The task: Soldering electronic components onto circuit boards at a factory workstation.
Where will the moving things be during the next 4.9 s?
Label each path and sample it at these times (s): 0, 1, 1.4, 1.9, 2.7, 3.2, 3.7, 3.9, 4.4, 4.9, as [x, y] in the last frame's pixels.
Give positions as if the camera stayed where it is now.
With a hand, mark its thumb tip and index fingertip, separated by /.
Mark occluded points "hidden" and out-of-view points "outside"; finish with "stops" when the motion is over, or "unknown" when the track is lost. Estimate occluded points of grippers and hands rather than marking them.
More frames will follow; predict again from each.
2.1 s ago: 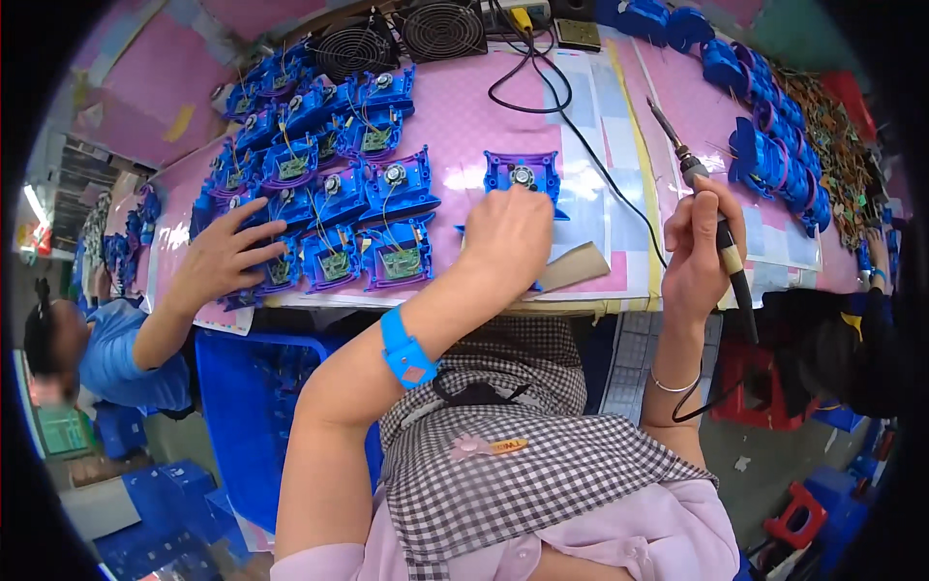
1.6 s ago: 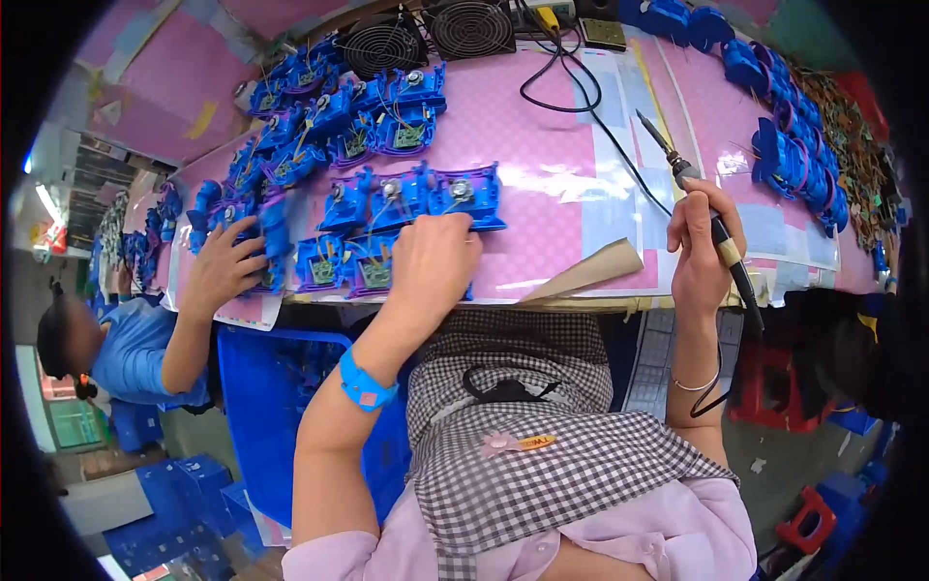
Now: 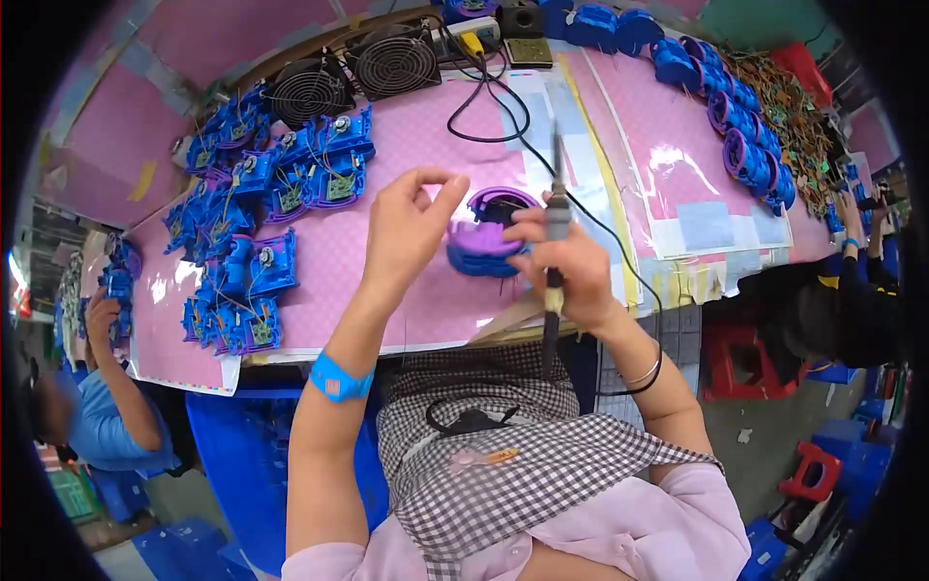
soldering iron: [556, 247] [572, 198] [524, 194] [545, 303] [503, 253] [567, 270] [541, 274] [542, 273] [534, 290] [557, 269]
blue casing half with speaker: [483, 247] [408, 239] [385, 226] [417, 205] [444, 220] stops
blue casing half with circuit board: [504, 211] [490, 193] [486, 200] [498, 268] [443, 294] stops
left hand: [468, 171]/[464, 177] [425, 304]/[438, 267] [406, 258]/[393, 246] [404, 235]/[402, 229] [419, 298]/[402, 312] [393, 252]/[404, 239] [422, 241]/[428, 231] [421, 241]/[427, 232] [430, 238]/[432, 226] [451, 240]/[450, 232]
right hand: [514, 279]/[535, 261] [529, 176]/[553, 175] [517, 209]/[525, 188] [522, 290]/[554, 301] [499, 246]/[505, 243] [561, 253]/[552, 244] [519, 267]/[514, 248] [518, 267]/[513, 248] [512, 279]/[507, 260] [539, 261]/[534, 245]

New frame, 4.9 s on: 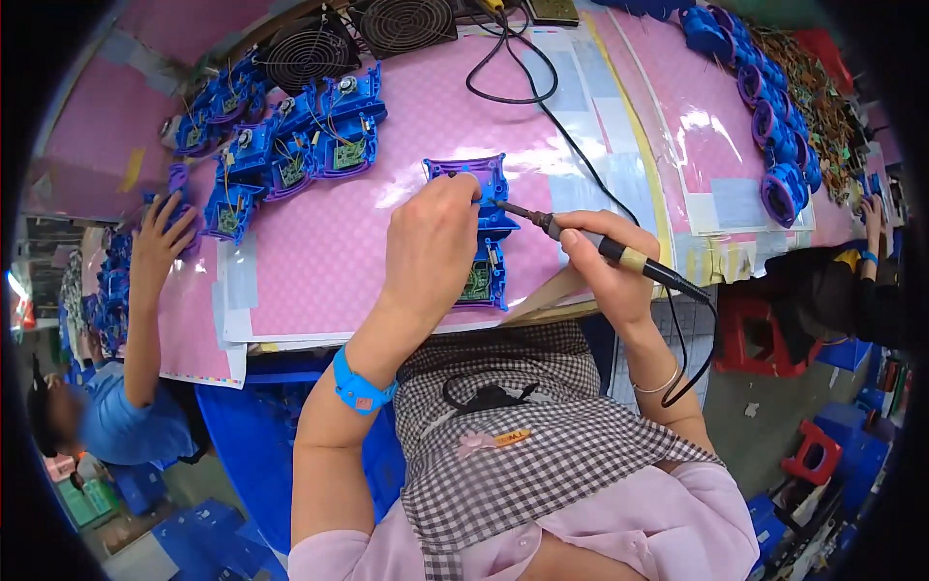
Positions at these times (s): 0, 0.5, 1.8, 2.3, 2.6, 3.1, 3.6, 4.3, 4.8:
soldering iron: [592, 243] [588, 241] [589, 242] [592, 244] [595, 245] [595, 245] [594, 246] [613, 243] [596, 240]

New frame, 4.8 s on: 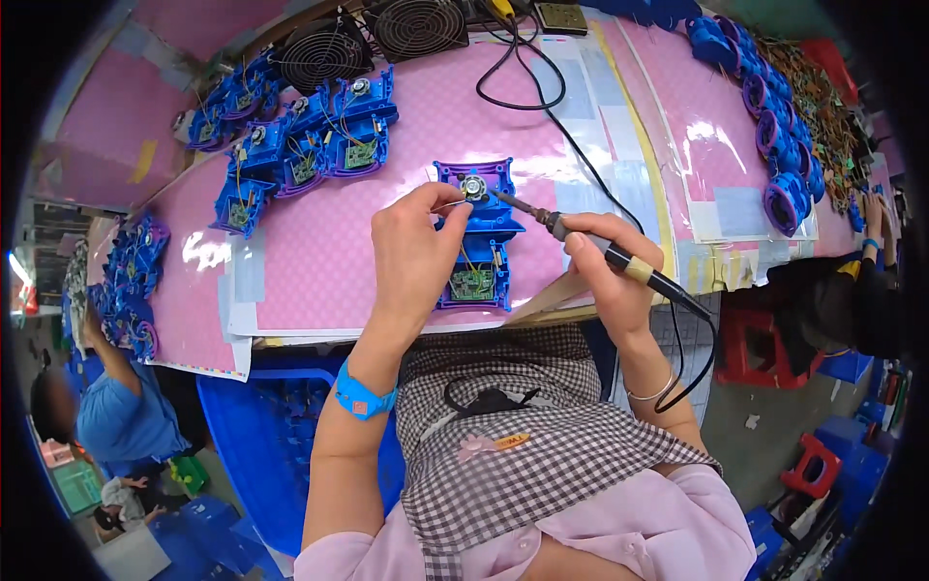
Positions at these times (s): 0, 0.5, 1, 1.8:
soldering iron: [598, 244] [577, 245] [611, 245] [745, 214]
blue casing half with speaker: [475, 190] [475, 190] [475, 190] [505, 189]
blue casing half with circuit board: [473, 276] [473, 276] [473, 276] [503, 258]
left hand: [463, 210]/[455, 197] [455, 215]/[455, 204] [455, 215]/[457, 205] [493, 248]/[474, 237]
right hand: [582, 237]/[577, 215] [549, 238]/[544, 219] [572, 238]/[567, 219] [733, 208]/[725, 178]

